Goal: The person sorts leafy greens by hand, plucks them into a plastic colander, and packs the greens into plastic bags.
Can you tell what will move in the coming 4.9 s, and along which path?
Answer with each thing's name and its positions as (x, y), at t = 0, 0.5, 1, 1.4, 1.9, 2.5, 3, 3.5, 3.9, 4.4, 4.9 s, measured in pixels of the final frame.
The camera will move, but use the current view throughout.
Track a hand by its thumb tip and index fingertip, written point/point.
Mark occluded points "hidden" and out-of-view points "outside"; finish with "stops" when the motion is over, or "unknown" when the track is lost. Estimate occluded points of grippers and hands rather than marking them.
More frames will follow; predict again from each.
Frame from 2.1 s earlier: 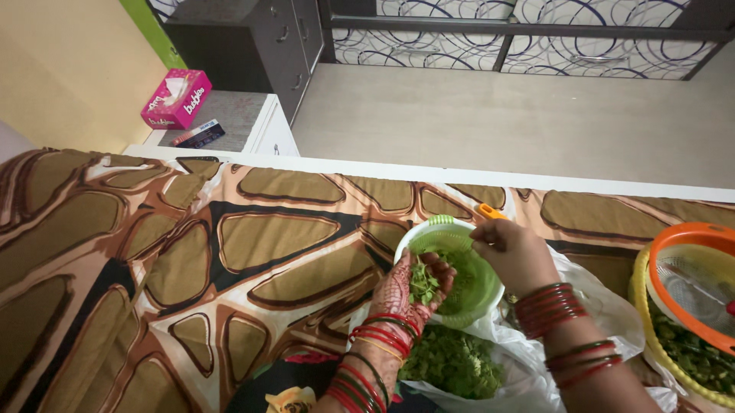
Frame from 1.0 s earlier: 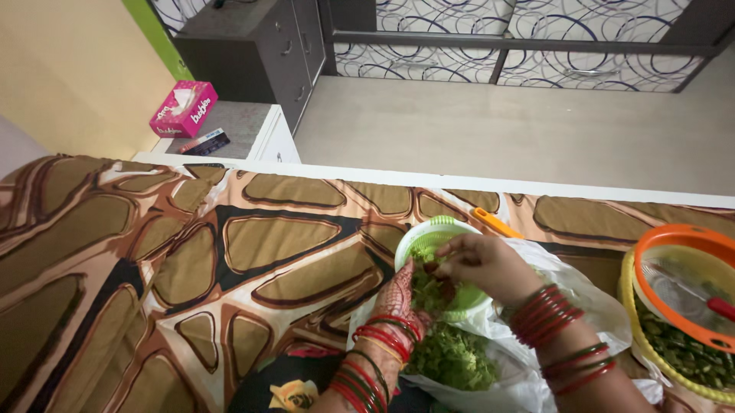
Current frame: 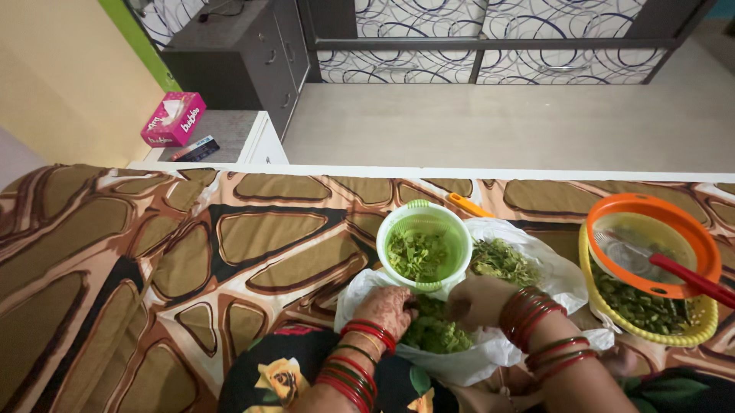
handful of green leaves: hidden hidden hidden (406, 252) (390, 247) (384, 250) (383, 249) (385, 247) (402, 251) (383, 249) (384, 247)
left hand: (412, 309)/(409, 298) (393, 244)/(394, 239) (389, 240)/(392, 235) (391, 238)/(405, 244) (370, 229)/(392, 235) (364, 232)/(384, 236) (362, 231)/(382, 235) (366, 230)/(385, 234) (386, 234)/(406, 236) (363, 232)/(383, 234) (363, 231)/(383, 231)
right hand: (465, 327)/(452, 316) (432, 251)/(432, 243) (425, 245)/(427, 233) (418, 235)/(418, 225) (430, 225)/(428, 219) (426, 248)/(428, 245) (427, 253)/(417, 255) (441, 239)/(442, 230) (422, 234)/(410, 230) (432, 247)/(424, 245) (439, 239)/(438, 240)

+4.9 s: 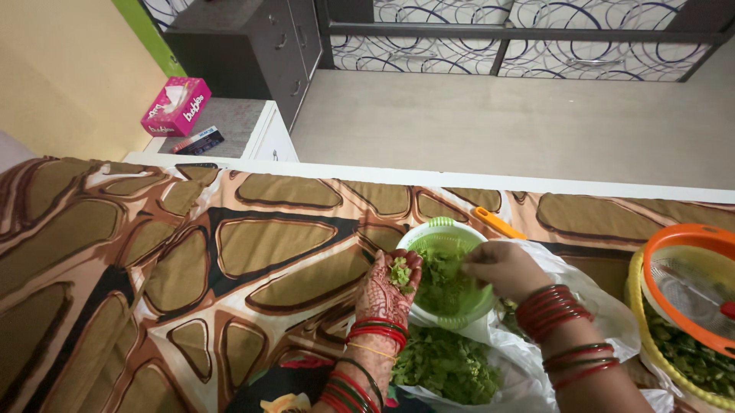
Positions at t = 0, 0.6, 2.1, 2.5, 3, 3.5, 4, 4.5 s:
handful of green leaves: (400, 272) (406, 276) (418, 270) (421, 272) (431, 276) (434, 309) (446, 338) (473, 369)
left hand: (377, 252)/(399, 254) (387, 252)/(405, 259) (386, 251)/(403, 260) (400, 253)/(410, 256) (429, 278)/(427, 270) (440, 303)/(430, 300) (452, 352)/(453, 332) (488, 383)/(483, 362)
right hand: (464, 268)/(463, 268) (468, 250)/(471, 238) (457, 254)/(450, 240) (451, 251)/(446, 246) (475, 259)/(474, 246) (507, 294)/(504, 275) (551, 291)/(551, 276) (575, 364)/(592, 348)

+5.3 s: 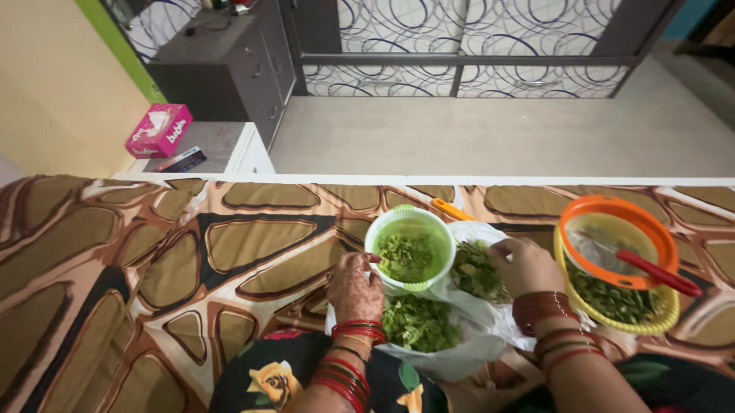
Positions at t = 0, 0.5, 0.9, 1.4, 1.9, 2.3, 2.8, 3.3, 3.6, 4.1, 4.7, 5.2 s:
left hand: (374, 274)/(375, 262) (365, 240)/(365, 227) (367, 241)/(367, 227) (380, 242)/(397, 242) (406, 288)/(397, 305) (394, 259)/(392, 265) (387, 249)/(391, 245) (377, 244)/(381, 238) (375, 242)/(376, 237) (381, 245)/(382, 241) (364, 236)/(370, 234) (366, 237)/(371, 233)
right hand: (490, 251)/(498, 251) (407, 238)/(415, 230) (382, 240)/(390, 239) (418, 239)/(416, 246) (434, 230)/(430, 222) (422, 249)/(413, 245) (426, 247)/(430, 243) (441, 235)/(444, 229) (405, 247)/(406, 229) (426, 235)/(426, 226) (415, 281)/(413, 283) (413, 244)/(417, 245)

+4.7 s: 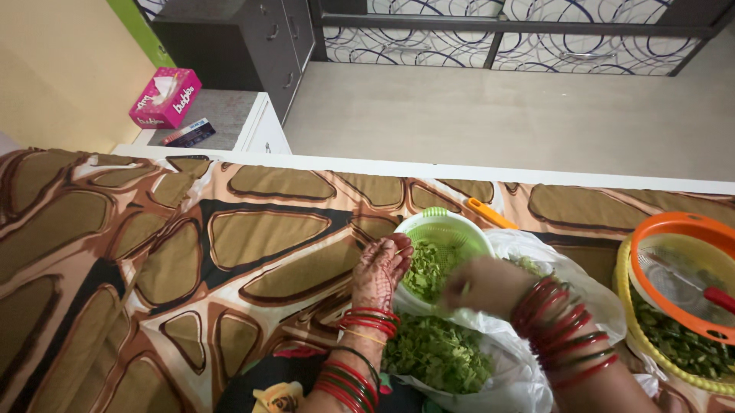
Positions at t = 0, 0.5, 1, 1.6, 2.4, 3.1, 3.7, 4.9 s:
left hand: (387, 243)/(394, 239) (389, 243)/(395, 238) (393, 243)/(397, 239) (390, 243)/(395, 238) (394, 244)/(399, 240) (399, 259)/(398, 241) (399, 269)/(399, 245) (409, 260)/(405, 246)
right hand: (447, 304)/(443, 304) (443, 253)/(447, 253) (449, 270)/(447, 266) (445, 330)/(446, 322) (454, 271)/(456, 267) (457, 261)/(460, 253) (459, 258)/(452, 253) (435, 263)/(437, 263)

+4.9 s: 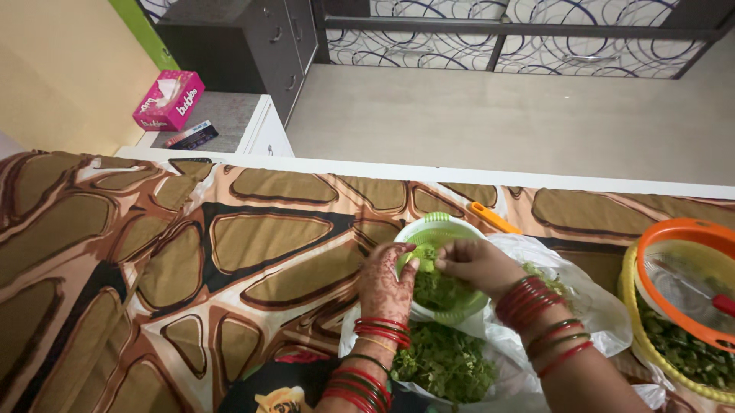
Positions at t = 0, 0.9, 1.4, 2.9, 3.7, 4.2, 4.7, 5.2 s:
white plastic bag of plucked leaves: (446, 364) (446, 364) (446, 364) (446, 364) (477, 397) (511, 395) (512, 372) (489, 364)
left hand: (413, 263)/(409, 249) (407, 261)/(409, 248) (410, 262)/(408, 247) (392, 311)/(373, 283) (436, 335)/(438, 298) (487, 350)/(494, 310) outside/(505, 336) (505, 342)/(495, 319)
right hand: (439, 266)/(442, 266) (458, 272)/(452, 262) (457, 259)/(463, 249) (522, 359)/(537, 332) (566, 354)/(560, 341) (532, 362)/(518, 320) (518, 336)/(502, 310) (491, 361)/(492, 317)

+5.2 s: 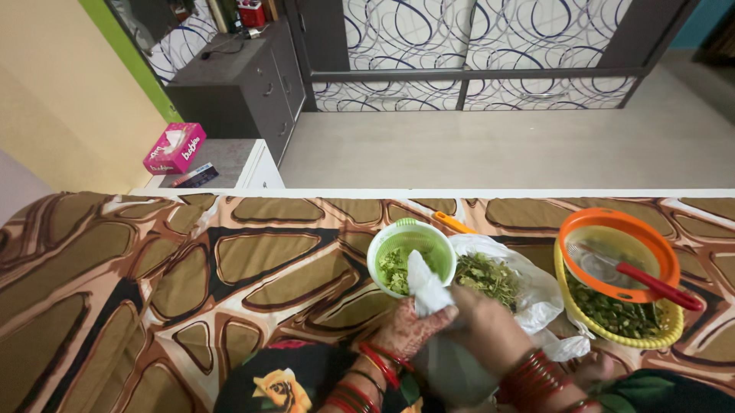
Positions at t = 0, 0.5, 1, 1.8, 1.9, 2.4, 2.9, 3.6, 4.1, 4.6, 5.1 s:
green and white plastic colander: (410, 257) (410, 257) (413, 261) (406, 262) (398, 246) (408, 235) (509, 243) (615, 245) stops
white plastic bag of plucked leaves: (442, 333) (438, 299) (413, 239) (397, 244) (390, 233) (400, 227) (500, 231) (610, 235) (616, 230) stops
white plastic bag of stems: (496, 281) (496, 281) (496, 281) (496, 281) (496, 281) (496, 281) (496, 281) (496, 281) (496, 281) (485, 289) (472, 281)
orange-handled knife: (455, 224) (455, 224) (455, 224) (446, 217) (447, 199) (608, 203) (621, 241) (637, 279) (649, 306) stops
left hand: (452, 312)/(448, 300) (420, 294)/(413, 285) (408, 264)/(392, 233) (374, 250)/(375, 238) (368, 248)/(367, 232) (380, 250)/(373, 230) (472, 257)/(468, 233) (590, 265)/(571, 241) (451, 265)/(432, 242) (421, 262)/(404, 253) (387, 225)/(378, 226)
right hand: (444, 331)/(442, 296) (434, 295)/(450, 261) (419, 267)/(415, 256) (446, 231)/(448, 226) (447, 216)/(442, 206) (609, 201)/(609, 190) (620, 252)/(643, 229) (652, 283)/(658, 281) (591, 249)/(593, 246) (544, 281)/(547, 282) (524, 306)/(531, 300)

